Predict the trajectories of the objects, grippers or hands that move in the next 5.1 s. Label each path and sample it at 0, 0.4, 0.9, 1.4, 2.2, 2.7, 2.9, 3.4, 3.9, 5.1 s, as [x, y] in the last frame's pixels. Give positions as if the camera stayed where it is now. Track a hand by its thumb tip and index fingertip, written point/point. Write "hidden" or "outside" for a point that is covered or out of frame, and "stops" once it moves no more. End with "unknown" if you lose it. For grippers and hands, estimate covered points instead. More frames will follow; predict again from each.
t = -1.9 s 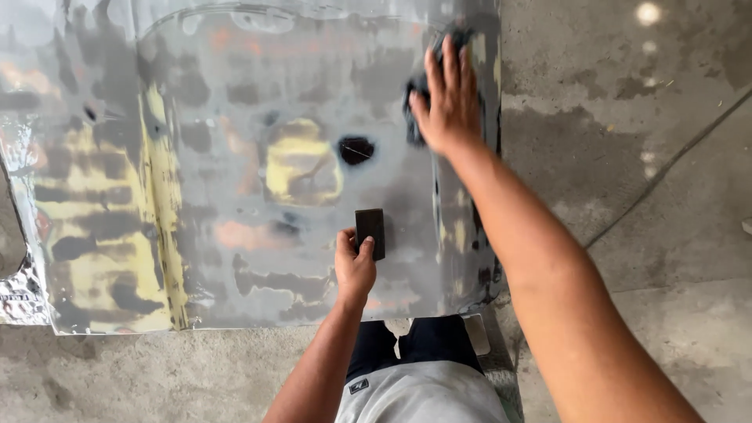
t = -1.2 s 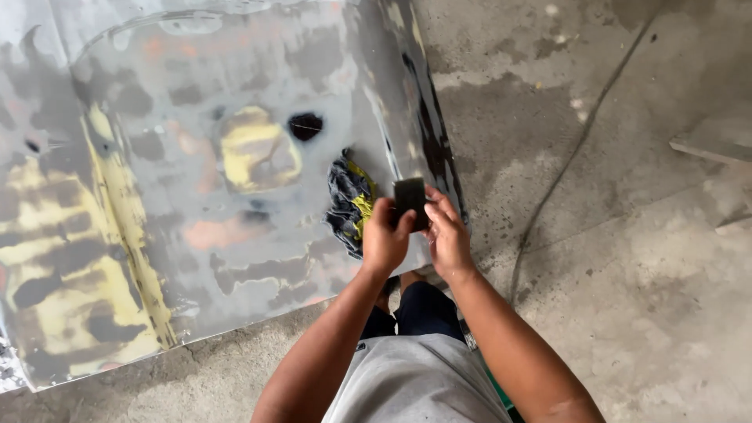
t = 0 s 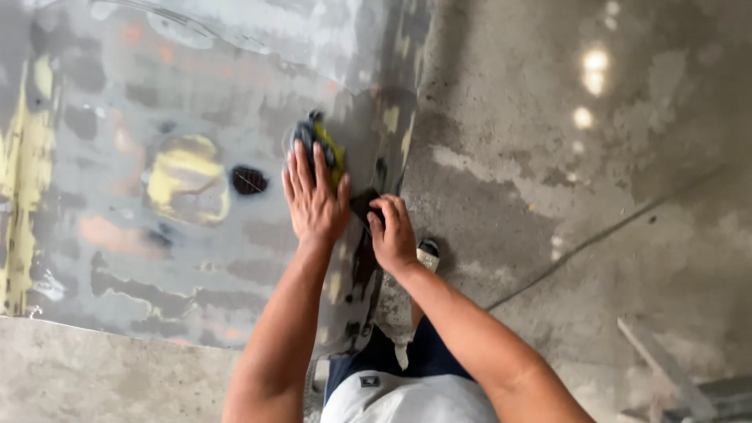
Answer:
black sanding block: [368, 208] [371, 178] [397, 41] [377, 33] outside outside outside outside [387, 2] [414, 1]
gray and yellow rag: [318, 150] [320, 146] [334, 103] [312, 160] [299, 142] [322, 92] outside [325, 192] [320, 194] [368, 105]
left hand: [342, 177]/[311, 145] [347, 170]/[318, 143] [358, 126]/[325, 102] [348, 162]/[309, 156] [319, 130]/[291, 151] [347, 72]/[311, 83] outside [341, 177]/[317, 196] [336, 174]/[312, 196] [381, 102]/[353, 96]
right hand: [369, 217]/[373, 207] [374, 192]/[373, 172] [397, 59]/[393, 36] [389, 46]/[370, 33] outside outside outside outside [416, 30]/[380, 11] [435, 35]/[405, 5]

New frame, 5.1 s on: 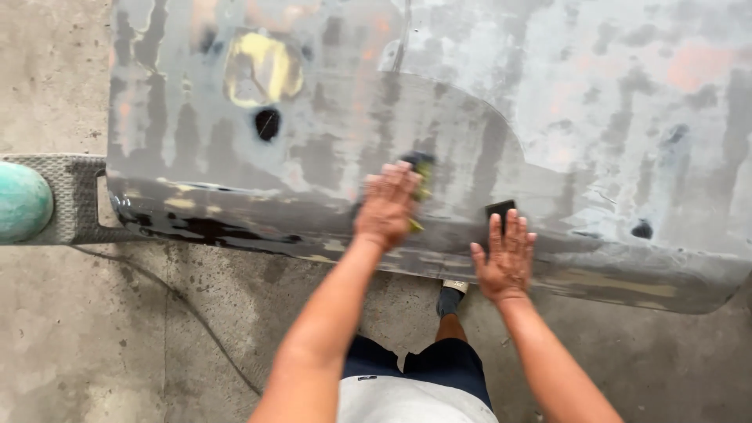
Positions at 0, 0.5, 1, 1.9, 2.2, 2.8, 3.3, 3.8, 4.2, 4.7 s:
black sanding block: [503, 222] [454, 203] [543, 178] [378, 218] [589, 230] [586, 229] [452, 258] [574, 265] [455, 257] [415, 262]
gray and yellow rag: [407, 188] [377, 175] [331, 87] [305, 186] [306, 185] [304, 204] [289, 224] [499, 267] [272, 222] [229, 216]
left hand: [411, 201]/[413, 172] [401, 178]/[386, 147] [373, 80]/[346, 49] [326, 209]/[311, 174] [330, 206]/[310, 173] [329, 216]/[303, 187] [313, 228]/[284, 205] [488, 286]/[514, 271] [289, 239]/[265, 216] [250, 222]/[217, 209]
right hand: [476, 245]/[499, 214] [438, 223]/[466, 191] [502, 198]/[539, 170] [366, 255]/[372, 214] [534, 232]/[585, 218] [527, 239]/[566, 218] [439, 286]/[443, 257] [535, 274]/[574, 261] [420, 279]/[447, 256] [420, 287]/[410, 262]

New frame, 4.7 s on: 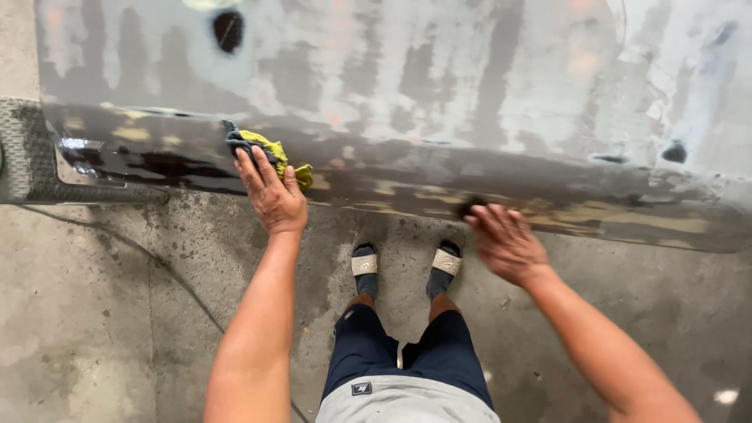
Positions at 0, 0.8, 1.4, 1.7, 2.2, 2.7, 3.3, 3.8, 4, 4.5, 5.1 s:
black sanding block: [477, 214] [484, 227] [442, 213] [421, 192] [531, 216] [350, 148] [340, 152] [431, 182] [394, 178] [197, 138] [272, 147]
gray and yellow rag: [266, 155] [255, 142] [267, 144] [270, 149] [261, 150] [261, 139] [251, 151] [225, 154] [305, 177] [33, 97] [30, 84]
left hand: [290, 163]/[251, 145] [278, 160]/[252, 134] [287, 172]/[269, 142] [290, 173]/[271, 143] [285, 172]/[265, 140] [285, 168]/[263, 138] [264, 181]/[243, 151] [266, 162]/[230, 135] [331, 202]/[322, 172] [52, 96]/[10, 70] [45, 87]/[4, 56]
right hand: [480, 242]/[474, 214] [490, 256]/[472, 229] [450, 244]/[435, 213] [413, 232]/[412, 193] [493, 244]/[524, 210] [334, 195]/[343, 151] [323, 195]/[332, 151] [407, 222]/[421, 182] [375, 219]/[392, 179] [195, 185]/[186, 142] [252, 190]/[249, 148]

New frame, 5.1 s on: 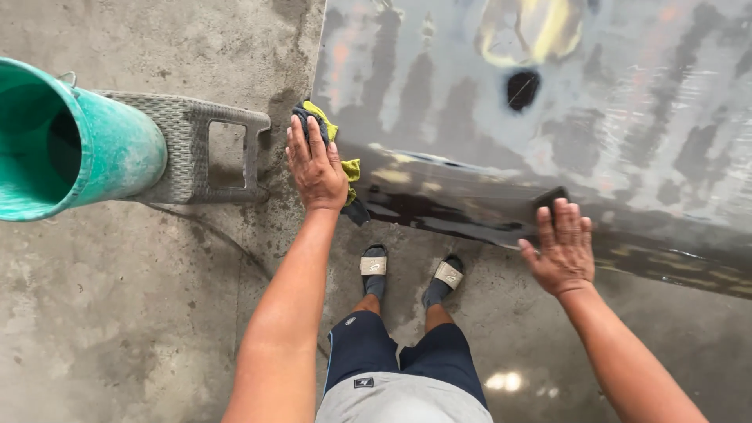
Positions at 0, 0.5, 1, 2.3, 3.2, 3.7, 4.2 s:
black sanding block: [553, 207] [422, 148] [435, 163] [536, 223] [443, 173] [408, 187] [389, 36]
gray and yellow rag: [323, 143] [318, 133] [332, 123] [322, 130] [332, 131] [331, 129] [326, 109]
left hand: [333, 146]/[310, 118] [337, 146]/[314, 117] [351, 151]/[337, 119] [345, 158]/[330, 130] [349, 160]/[340, 128] [342, 145]/[332, 111] [337, 131]/[332, 94]
right hand: [512, 246]/[528, 207] [408, 192]/[414, 148] [408, 207]/[423, 164] [535, 256]/[530, 224] [434, 214]/[433, 173] [403, 233]/[399, 187] [353, 81]/[380, 31]

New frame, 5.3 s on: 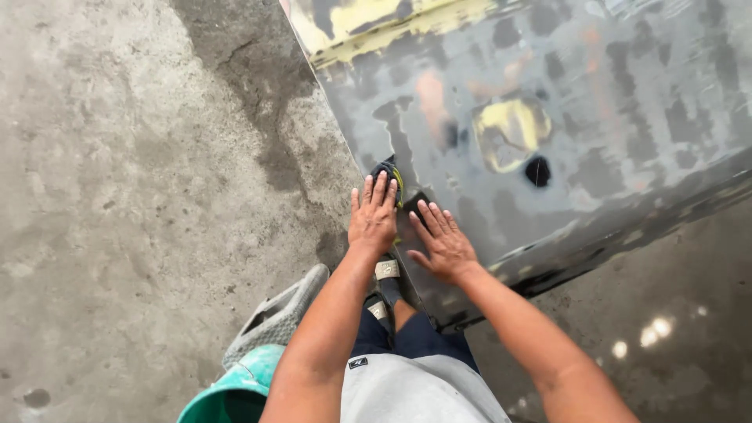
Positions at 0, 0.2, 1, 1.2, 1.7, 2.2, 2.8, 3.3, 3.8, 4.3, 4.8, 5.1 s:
black sanding block: [421, 209] [509, 174] [383, 163] [453, 163] [462, 149] [404, 217] [423, 222] [418, 175] [384, 142] [428, 186] [364, 81] [336, 37]
gray and yellow rag: [387, 188] [377, 174] [375, 109] [395, 89] [350, 79] [349, 55] [351, 29] [356, 41] [365, 54] [379, 94] [376, 85] [375, 106]
left hand: [392, 209]/[392, 179] [376, 195]/[383, 166] [367, 116]/[390, 98] [389, 92]/[411, 79] [275, 92]/[306, 72] [278, 80]/[310, 78] [295, 70]/[322, 50] [305, 86]/[327, 69] [335, 125]/[359, 103] [362, 120]/[375, 111] [360, 87]/[368, 87] [337, 41]/[342, 34]
right hand: [409, 253]/[415, 212] [460, 198]/[488, 169] [357, 195]/[383, 161] [410, 161]/[448, 149] [427, 139]/[464, 142] [385, 183]/[412, 216] [394, 189]/[428, 219] [385, 168]/[424, 168] [356, 157]/[380, 138] [417, 189]/[441, 187] [364, 86]/[377, 79] [338, 100]/[374, 77]

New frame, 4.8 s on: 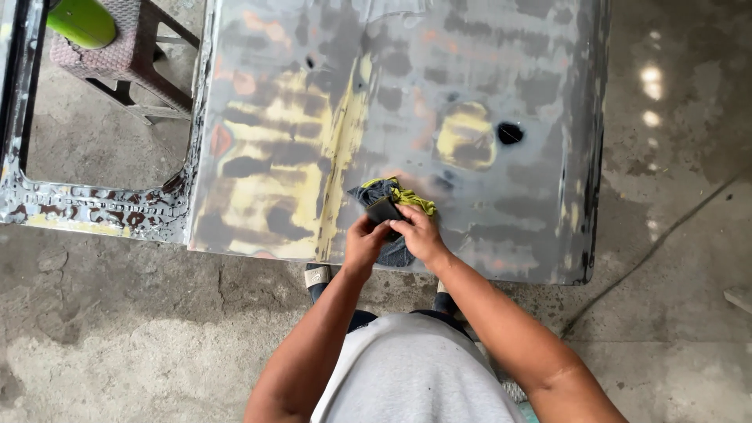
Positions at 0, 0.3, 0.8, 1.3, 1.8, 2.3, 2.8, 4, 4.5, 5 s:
black sanding block: [385, 216] [338, 216] [350, 217] [372, 206] [414, 228] [406, 231] [404, 216] [441, 184] [437, 184] [444, 185]
gray and yellow rag: [397, 209] [404, 217] [499, 182] [449, 218] [509, 221] [511, 224] [512, 224] [466, 222] [481, 237] [475, 228]
left hand: [388, 221]/[388, 214] [343, 217]/[337, 210] [352, 223]/[346, 208] [366, 212]/[373, 197] [402, 253]/[422, 229] [413, 269]/[413, 235] [417, 249]/[410, 214] [456, 208]/[448, 181] [516, 161]/[502, 145] [448, 201]/[444, 174]
right hand: [395, 219]/[391, 206] [381, 243]/[381, 205] [488, 182]/[499, 174] [445, 224]/[446, 212] [494, 244]/[505, 216] [496, 246]/[508, 219] [496, 246]/[509, 219] [453, 239]/[463, 214] [306, 400]/[315, 376] [465, 252]/[484, 223]

